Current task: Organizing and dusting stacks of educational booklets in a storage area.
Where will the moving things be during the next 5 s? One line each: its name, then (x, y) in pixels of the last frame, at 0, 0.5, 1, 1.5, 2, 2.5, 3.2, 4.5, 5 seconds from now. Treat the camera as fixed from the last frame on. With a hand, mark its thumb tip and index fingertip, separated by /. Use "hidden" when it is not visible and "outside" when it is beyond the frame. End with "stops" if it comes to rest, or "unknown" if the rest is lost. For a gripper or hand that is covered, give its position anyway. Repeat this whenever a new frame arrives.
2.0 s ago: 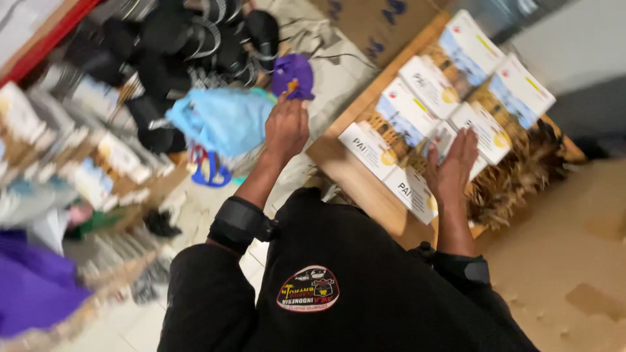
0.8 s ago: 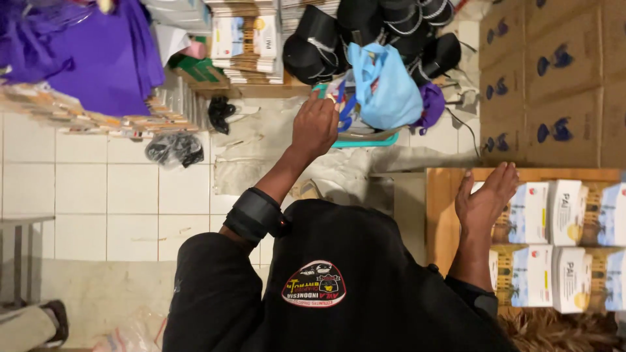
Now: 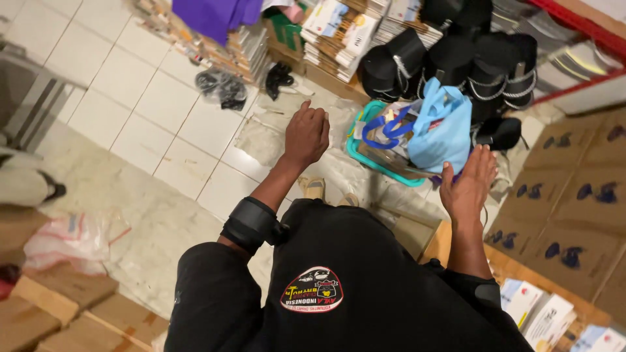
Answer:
left hand: (327, 116)/(321, 120) (288, 125)/(285, 127) (246, 116)/(243, 120) (239, 105)/(235, 102) (253, 72)/(252, 61) (266, 23)/(264, 11) outside outside outside
right hand: (446, 164)/(479, 146) (416, 141)/(441, 113) (375, 133)/(397, 105) (358, 129)/(381, 104) (369, 96)/(392, 69) (377, 59)/(400, 32) (358, 24)/outside outside outside

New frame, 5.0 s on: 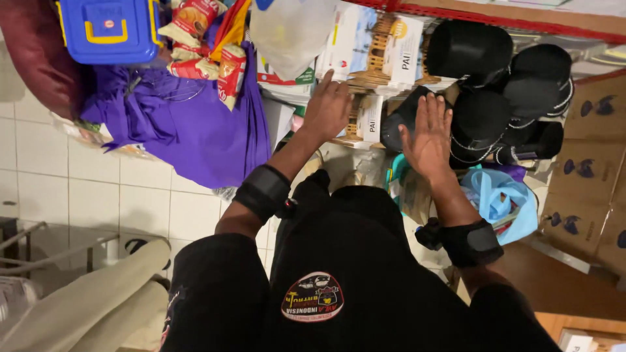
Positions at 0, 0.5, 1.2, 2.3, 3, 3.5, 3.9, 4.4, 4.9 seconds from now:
PAI booklet bundle: (376, 47) (376, 47) (376, 47) (372, 53) (372, 62) stops
left hand: (349, 99)/(344, 91) (366, 87)/(360, 70) (368, 66)/(353, 64) (362, 66)/(352, 64) (362, 67)/(356, 63) (350, 64)/(340, 59) (360, 68)/(345, 71) (364, 54)/(344, 61) (361, 54)/(349, 63)
right hand: (402, 127)/(425, 98) (376, 100)/(394, 69) (371, 60)/(376, 36) (375, 54)/(386, 24) (374, 56)/(393, 30) (375, 61)/(394, 38) (377, 62)/(397, 44) (377, 66)/(403, 44) (387, 60)/(407, 48)

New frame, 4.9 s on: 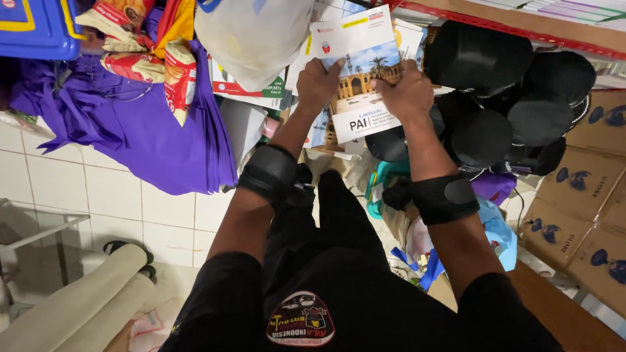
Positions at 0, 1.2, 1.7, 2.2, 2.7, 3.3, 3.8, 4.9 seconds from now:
PAI booklet bundle: (358, 73) (354, 77) (364, 72) (369, 80) (378, 84) (382, 96) (380, 110) (420, 153)
left hand: (343, 65)/(328, 73) (341, 63)/(320, 74) (348, 54)/(325, 61) (353, 60)/(331, 60) (359, 59)/(335, 58) (363, 67)/(349, 62) (361, 71)/(349, 54) (402, 104)/(376, 109)
right hand: (372, 83)/(399, 67) (385, 72)/(395, 73) (396, 66)/(406, 66) (405, 74)/(417, 74) (414, 77)/(426, 86) (431, 89)/(435, 99) (437, 97)/(439, 102) (477, 151)/(463, 146)

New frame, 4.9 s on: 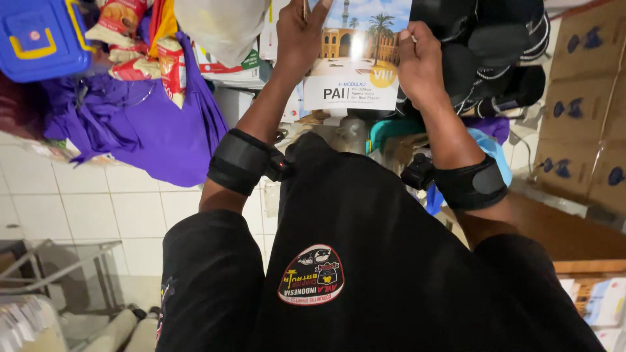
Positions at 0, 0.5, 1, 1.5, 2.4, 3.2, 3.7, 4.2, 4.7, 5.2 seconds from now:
PAI booklet bundle: (356, 41) (375, 37) (387, 47) (419, 78) (473, 168) (489, 185) (491, 218) (486, 264) (490, 285) (502, 270)
left hand: (328, 0)/(315, 18) outside outside/(380, 6) (425, 34)/(426, 34) (494, 136)/(481, 135) (516, 157)/(496, 152) (523, 196)/(513, 190) (514, 248)/(504, 237) (517, 271)/(502, 259) (532, 256)/(519, 245)
right hand: (403, 30)/(395, 33) (418, 43)/(414, 45) (426, 66)/(421, 67) (453, 102)/(444, 107) (493, 200)/(487, 195) (502, 223)/(495, 218) (496, 253)/(489, 247) (488, 297)/(485, 291) (490, 318)/(486, 312) (498, 301)/(492, 296)

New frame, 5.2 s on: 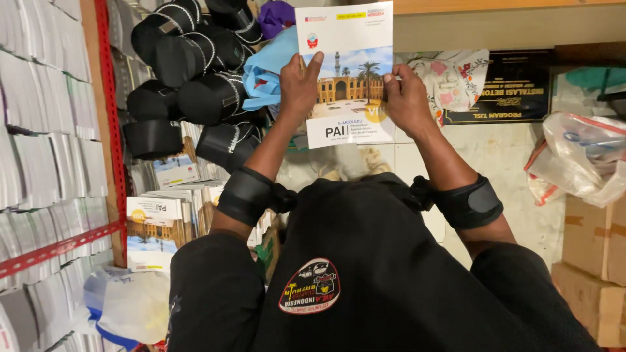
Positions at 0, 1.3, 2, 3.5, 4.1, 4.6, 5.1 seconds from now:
PAI booklet bundle: (347, 76) (461, 65) (484, 58) outside outside outside outside
left hand: (321, 55)/(317, 62) (441, 43)/(433, 47) (471, 50)/(465, 27) outside outside outside outside
right hand: (386, 75)/(384, 78) (507, 60)/(500, 59) (530, 56)/(523, 56) outside outside outside outside

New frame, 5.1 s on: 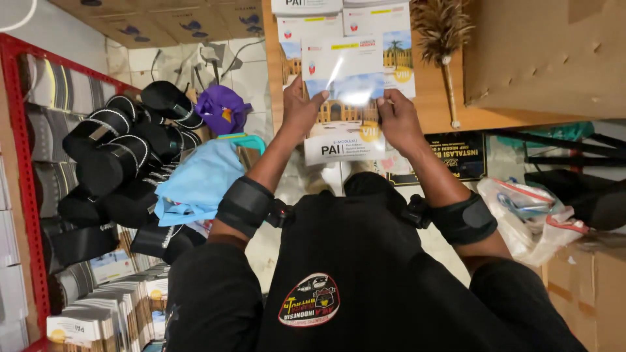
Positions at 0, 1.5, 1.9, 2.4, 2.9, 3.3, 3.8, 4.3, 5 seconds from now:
PAI booklet bundle: (343, 100) (362, 47) (358, 43) (358, 39) (357, 39) (357, 37) (361, 23) (365, 18) (359, 25)
brown feather duster: (442, 33) (442, 33) outside outside (443, 3) (442, 3) outside outside outside
left hand: (327, 91)/(322, 69) (346, 43)/(341, 25) (342, 40)/(337, 21) (342, 36)/(336, 17) (341, 35)/(335, 18) (341, 33)/(337, 15) (346, 14)/outside (351, 6)/outside (345, 13)/outside
right hand: (379, 99)/(377, 99) (433, 39)/(432, 38) (436, 47)/(443, 39) (441, 48)/(452, 37) (440, 60)/(455, 42) (442, 63)/(455, 42) (454, 38)/(462, 31) (431, 40)/(440, 12) (434, 37)/(444, 9)

